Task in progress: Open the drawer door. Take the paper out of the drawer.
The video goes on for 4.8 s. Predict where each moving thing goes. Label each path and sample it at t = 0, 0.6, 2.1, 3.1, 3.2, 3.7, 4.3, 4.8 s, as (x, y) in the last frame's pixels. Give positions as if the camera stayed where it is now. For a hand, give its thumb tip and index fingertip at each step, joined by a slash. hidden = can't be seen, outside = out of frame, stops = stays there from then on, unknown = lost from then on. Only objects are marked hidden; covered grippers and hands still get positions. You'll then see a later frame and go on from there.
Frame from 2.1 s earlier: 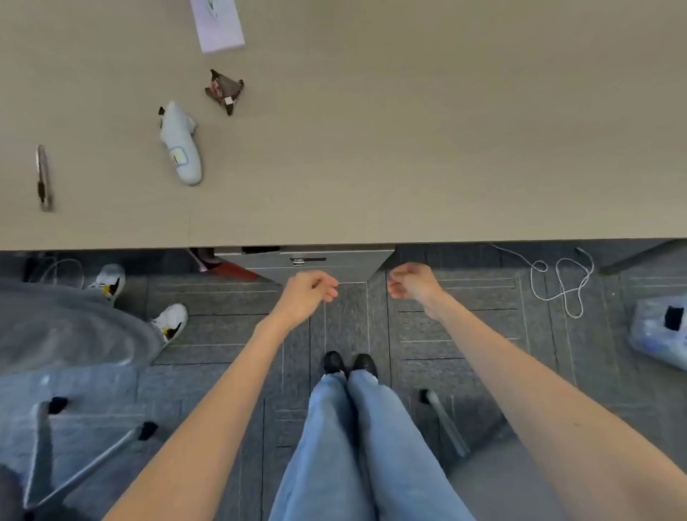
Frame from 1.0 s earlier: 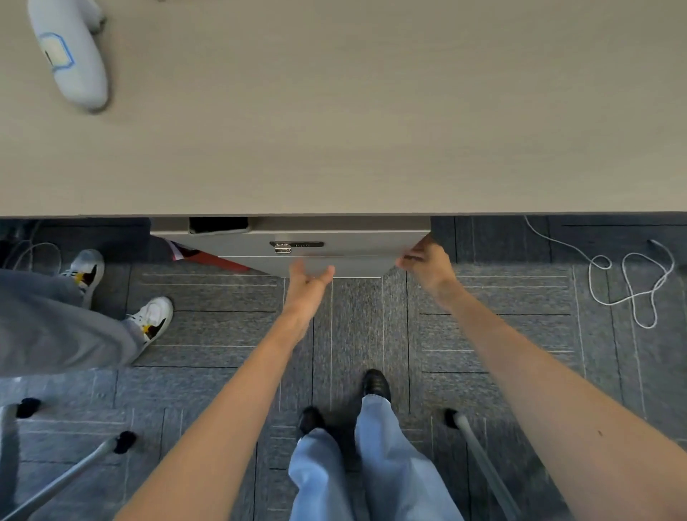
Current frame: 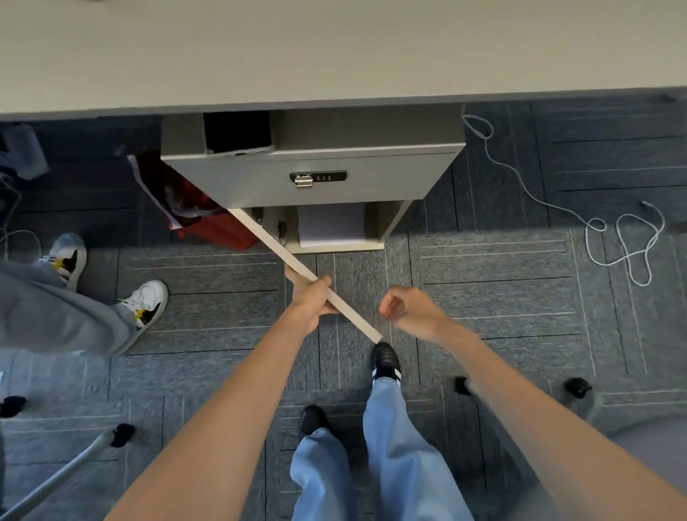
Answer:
beige cabinet door: (304, 274) (244, 301) (251, 272) stops
stack of white paper: (332, 223) (332, 223) (332, 223) (331, 222) (330, 222) (329, 226) (326, 263) (318, 372)
left hand: (328, 282)/(303, 264) (224, 324)/(223, 314) (318, 227)/(301, 217) (312, 220)/(304, 214) (310, 220)/(301, 212) (307, 230)/(300, 218) (301, 274)/(295, 255) (281, 377)/(268, 343)
right hand: (397, 323)/(384, 317) (338, 332)/(320, 341) (353, 222)/(370, 204) (353, 224)/(365, 209) (352, 222)/(366, 212) (347, 221)/(353, 213) (366, 263)/(367, 254) (387, 375)/(386, 356)

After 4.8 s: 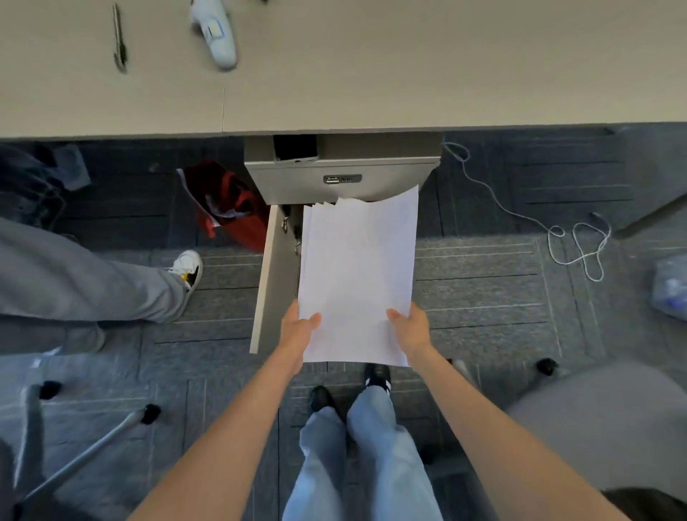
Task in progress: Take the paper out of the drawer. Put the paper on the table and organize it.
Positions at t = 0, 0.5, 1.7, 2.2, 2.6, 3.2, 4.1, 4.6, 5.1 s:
stack of white paper: (357, 279) (406, 237) outside outside outside outside outside outside outside
left hand: (318, 317)/(305, 298) (343, 299)/(334, 268) outside outside outside outside outside outside outside
right hand: (392, 313)/(390, 305) (452, 302)/(447, 285) outside outside outside outside outside outside outside

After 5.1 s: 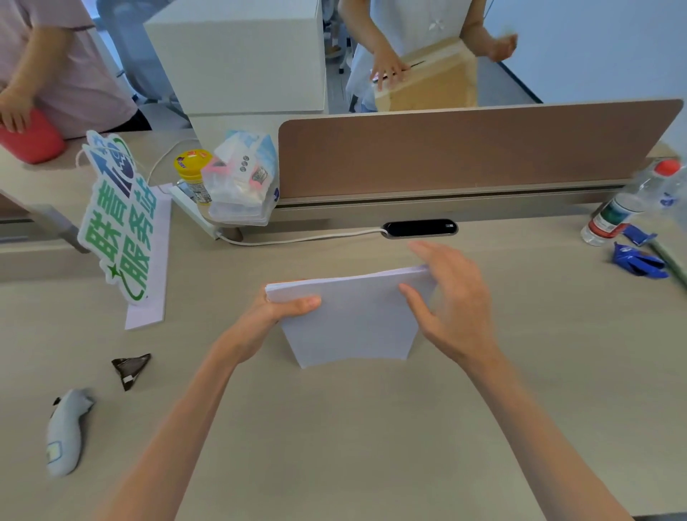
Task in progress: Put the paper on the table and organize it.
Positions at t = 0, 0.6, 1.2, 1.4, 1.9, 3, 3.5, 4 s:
stack of white paper: (352, 318) (347, 322) (289, 323) (296, 326) stops
left hand: (318, 304)/(325, 295) (316, 298)/(319, 289) (257, 271)/(263, 275) (252, 272)/(256, 279) (258, 281)/(253, 278) (249, 342)/(246, 330) (261, 308)/(263, 294) (285, 312)/(285, 290)
right hand: (405, 280)/(411, 244) (377, 306)/(372, 287) (305, 283)/(307, 279) (315, 284)/(318, 283) (325, 288)/(341, 281) (344, 341)/(343, 329) (325, 305)/(328, 291) (306, 310)/(310, 288)

